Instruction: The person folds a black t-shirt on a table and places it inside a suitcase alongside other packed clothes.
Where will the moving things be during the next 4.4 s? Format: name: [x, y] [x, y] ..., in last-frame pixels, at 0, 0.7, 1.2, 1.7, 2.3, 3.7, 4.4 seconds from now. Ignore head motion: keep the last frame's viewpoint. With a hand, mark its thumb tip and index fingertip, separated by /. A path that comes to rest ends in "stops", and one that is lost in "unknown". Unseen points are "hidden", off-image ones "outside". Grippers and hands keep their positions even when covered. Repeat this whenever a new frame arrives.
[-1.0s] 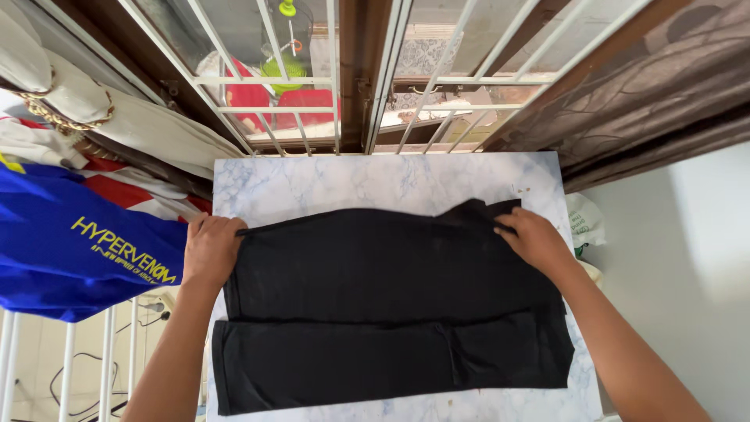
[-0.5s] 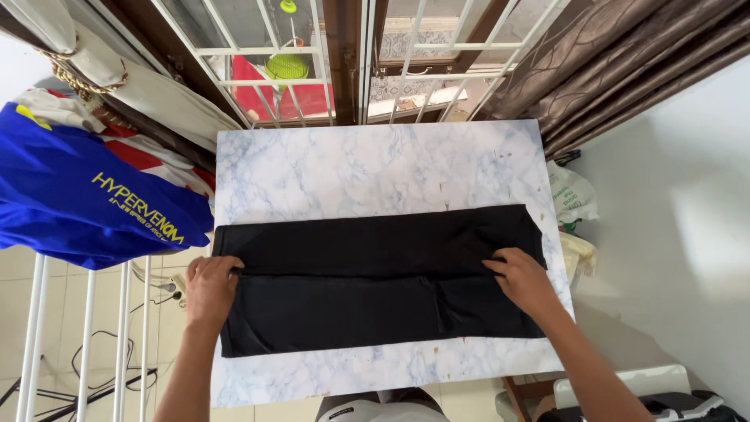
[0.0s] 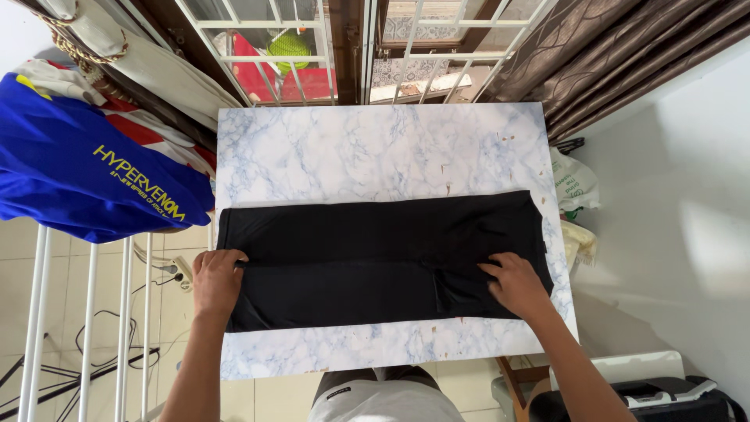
left hand: [241, 269]/[244, 258] [252, 269]/[251, 262] [292, 244]/[291, 231] [288, 228]/[274, 211] [323, 228]/[305, 202] [388, 241]/[396, 214] [464, 258]/[466, 247]
right hand: [492, 285]/[482, 264] [433, 262]/[429, 255] [387, 243]/[389, 226] [349, 246]/[354, 215] [348, 244]/[353, 214] [404, 235]/[403, 224] [499, 248]/[509, 249]

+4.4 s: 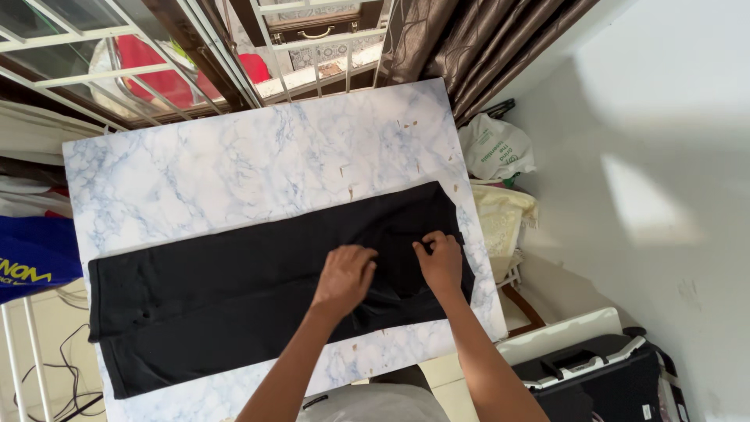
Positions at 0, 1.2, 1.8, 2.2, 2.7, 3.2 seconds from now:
left hand: [371, 265]/[373, 253] [389, 295]/[382, 281] [371, 229]/[383, 202] [380, 219]/[391, 192] [397, 211]/[409, 185] [408, 213]/[426, 177]
right hand: [415, 244]/[426, 243] [428, 272]/[433, 268] [430, 188]/[437, 195] [432, 185]/[436, 196] [435, 185]/[438, 196] [415, 222]/[429, 221]

